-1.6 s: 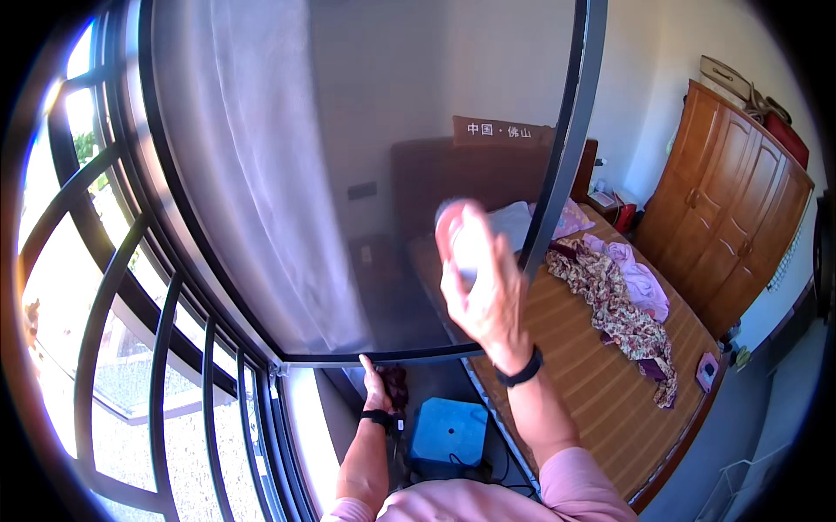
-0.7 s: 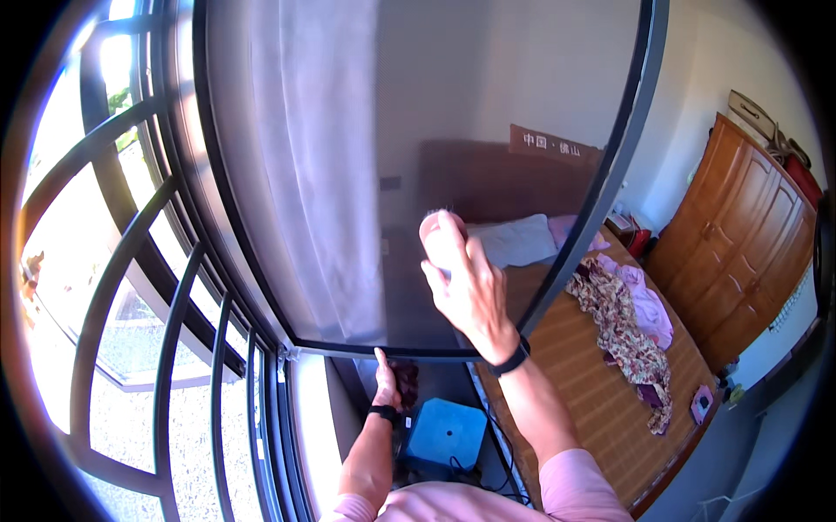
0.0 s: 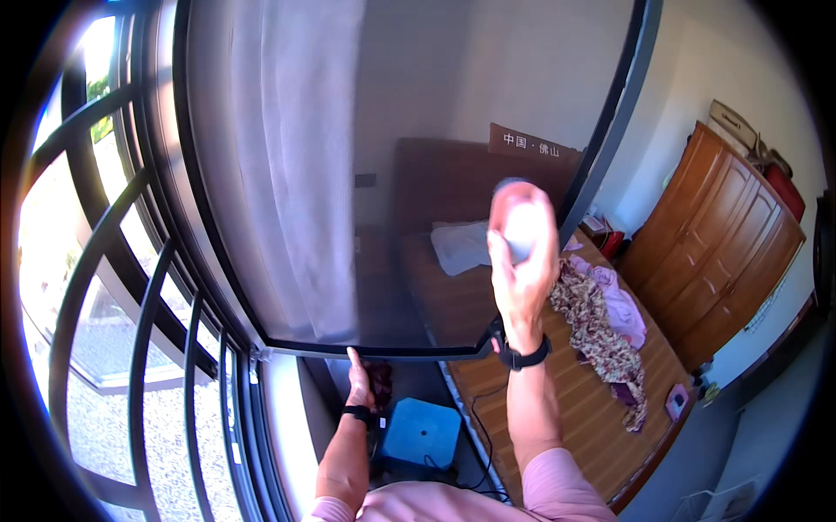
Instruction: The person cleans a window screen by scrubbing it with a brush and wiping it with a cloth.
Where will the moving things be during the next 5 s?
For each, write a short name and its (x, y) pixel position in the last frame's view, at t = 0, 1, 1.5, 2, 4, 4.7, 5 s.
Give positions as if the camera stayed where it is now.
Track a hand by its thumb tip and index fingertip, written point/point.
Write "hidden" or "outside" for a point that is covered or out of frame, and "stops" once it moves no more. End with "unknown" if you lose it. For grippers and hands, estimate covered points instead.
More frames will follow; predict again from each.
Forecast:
pink scrub brush: (519, 219) (448, 311) (475, 231) (524, 212) (443, 316) (448, 301) (441, 315)
dark-framed window screen: (397, 163) (410, 187) (387, 193) (373, 190) (386, 202) (385, 201) (389, 196)
left hand: (345, 347)/(382, 361) (354, 342)/(387, 354) (343, 346)/(380, 359) (342, 343)/(367, 352) (345, 344)/(370, 349) stops
right hand: (501, 228)/(547, 194) (442, 323)/(449, 291) (452, 244)/(486, 212) (505, 215)/(539, 188) (438, 331)/(438, 305) (441, 310)/(444, 281) (438, 326)/(435, 308)

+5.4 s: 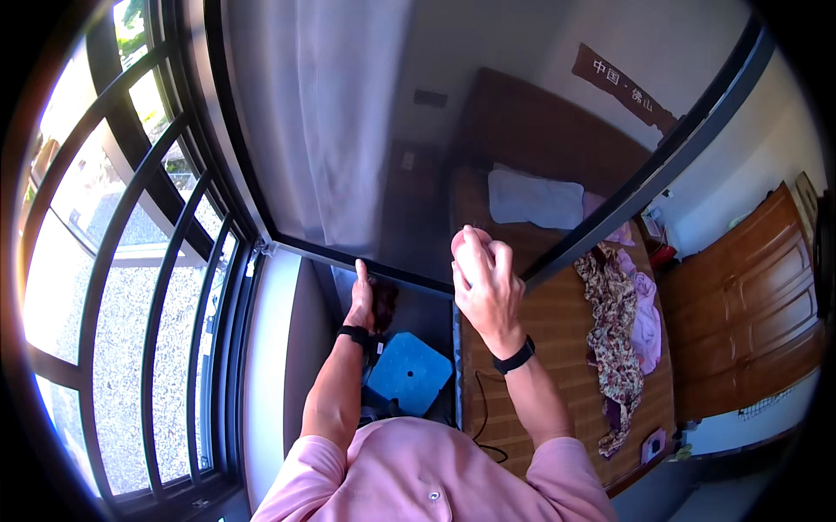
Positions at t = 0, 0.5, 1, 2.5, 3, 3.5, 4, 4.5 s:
pink scrub brush: (470, 251) (492, 237) (472, 193) (576, 267) (577, 273) (578, 269) (576, 270) (572, 279)
dark red cloth: (384, 304) (382, 301) (383, 300) (428, 161) (466, 265) (454, 273) (452, 277) (464, 274)
dark-framed window screen: (444, 117) (445, 118) (447, 114) (451, 118) (455, 122) (453, 125) (453, 127) (449, 137)
left hand: (357, 257)/(382, 270) (351, 257)/(382, 273) (354, 255)/(386, 271) (441, 178)/(438, 157) (454, 245)/(456, 236) (456, 274)/(464, 264) (460, 276)/(465, 269) (470, 273)/(472, 267)
right hand: (466, 252)/(470, 228) (471, 250)/(492, 220) (454, 218)/(475, 181) (596, 268)/(585, 247) (594, 277)/(584, 254) (597, 272)/(586, 251) (595, 279)/(587, 257) (592, 287)/(584, 264)

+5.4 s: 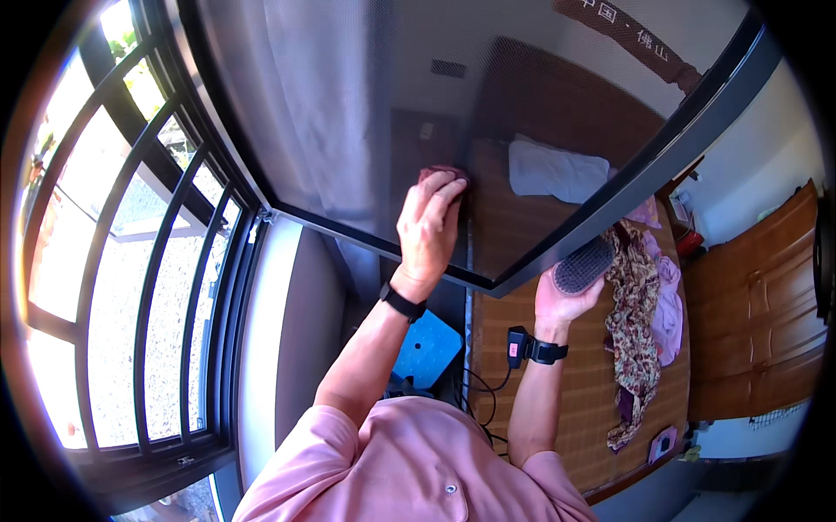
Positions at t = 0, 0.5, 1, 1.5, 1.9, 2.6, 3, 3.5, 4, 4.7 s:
pink scrub brush: (583, 265) (584, 266) (578, 266) (574, 259) (569, 277) (568, 277) (573, 266) (571, 278) (579, 280) (573, 285)
dark red cloth: (444, 183) (469, 180) (465, 149) (493, 265) (490, 98) (647, 113) (473, 284) (392, 294) (342, 166) (455, 134)
dark-framed window screen: (457, 104) (458, 103) (457, 81) (454, 71) (456, 78) (453, 76) (455, 60) (456, 51) (462, 49) (463, 58)
left hand: (457, 196)/(461, 182) (488, 204)/(500, 191) (459, 150)/(463, 132) (496, 266)/(516, 258) (544, 135)/(579, 123) (615, 103)/(659, 94) (467, 294)/(479, 285) (400, 291)/(391, 274) (343, 172)/(337, 153) (487, 171)/(505, 153)
right hand: (603, 271)/(595, 244) (603, 272)/(595, 246) (600, 274)/(593, 247) (597, 268)/(589, 241) (593, 280)/(585, 254) (591, 283)/(584, 255) (594, 274)/(586, 247) (593, 283)/(584, 260) stops

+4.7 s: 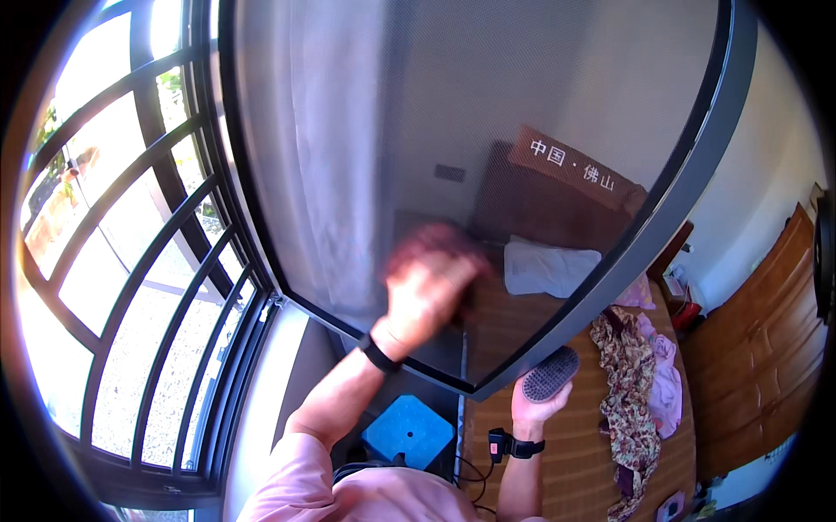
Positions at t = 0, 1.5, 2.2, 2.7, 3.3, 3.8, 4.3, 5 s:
dark red cloth: (438, 254) (501, 285) (409, 230) (488, 287) (529, 251) (519, 295) (516, 286) (480, 273)
left hand: (463, 283)/(476, 270) (490, 294)/(504, 283) (444, 246)/(453, 230) (507, 292)/(521, 282) (538, 271)/(560, 258) (524, 314)/(540, 303) (532, 299)/(550, 290) (488, 289)/(504, 281)

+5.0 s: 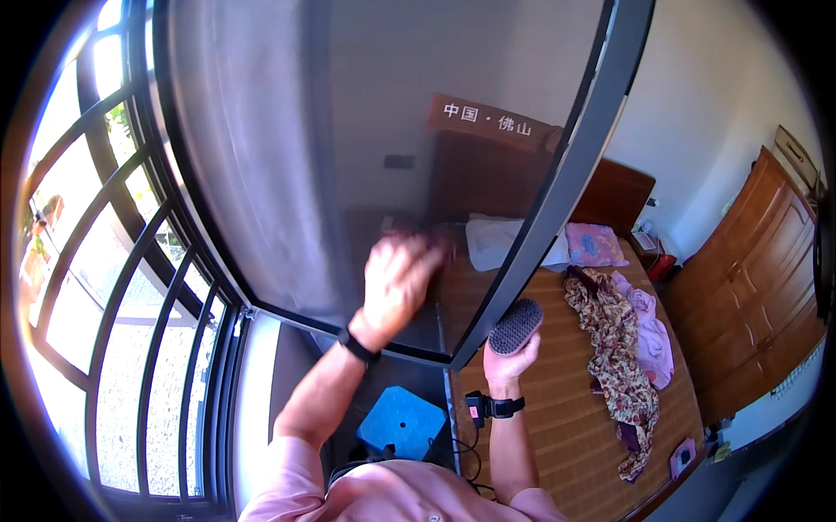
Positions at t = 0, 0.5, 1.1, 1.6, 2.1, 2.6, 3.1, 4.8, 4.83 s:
pink scrub brush: (515, 326) (512, 325) (522, 322) (532, 330) (537, 334) (532, 333) (532, 332) (526, 338) (524, 336)
dark red cloth: (421, 248) (439, 297) (446, 314) (373, 275) (317, 267) (311, 278) (411, 325) (378, 301) (380, 310)
dark-framed window screen: (385, 164) (384, 160) (388, 170) (393, 183) (395, 184) (391, 188) (390, 191) (386, 201) (383, 201)
left hand: (432, 263)/(445, 252) (442, 298)/(461, 285) (448, 319)/(458, 303) (394, 274)/(402, 269) (331, 270)/(330, 262) (329, 278)/(322, 269) (414, 328)/(416, 316) (399, 310)/(398, 298) (402, 318)/(402, 308)

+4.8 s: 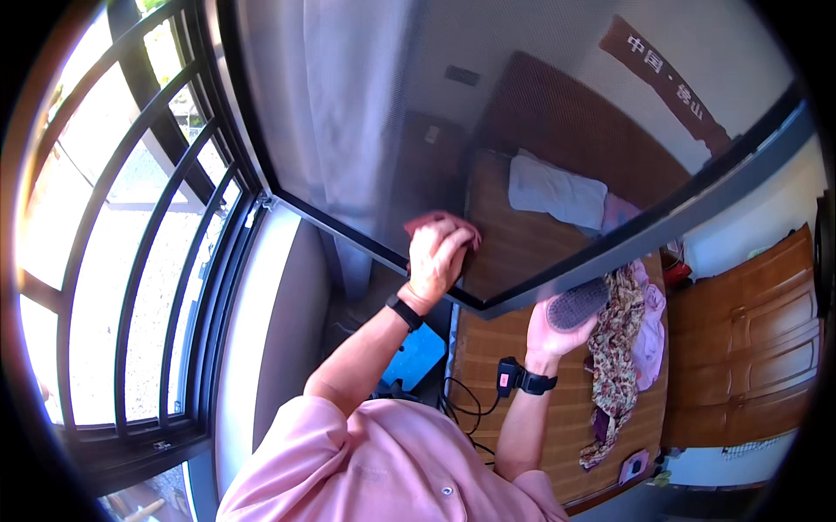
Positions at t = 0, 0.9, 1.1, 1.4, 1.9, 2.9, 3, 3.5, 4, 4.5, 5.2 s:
dark red cloth: (444, 228) (473, 173) (471, 250) (480, 232) (493, 254) (473, 254) (452, 196) (449, 142) (483, 276) (404, 259) (397, 265)
dark-framed window screen: (475, 111) (486, 118) (479, 112) (486, 115) (494, 115) (491, 109) (486, 113) (496, 110) (483, 113) (480, 109) (477, 134)
left hand: (464, 244)/(471, 234) (481, 187)/(493, 173) (491, 266)/(503, 256) (482, 234)/(495, 224) (493, 253)/(505, 245) (475, 252)/(484, 244) (455, 200)/(464, 189) (433, 130)/(442, 118) (495, 292)/(507, 284) (412, 265)/(420, 257) (413, 277)/(414, 266)

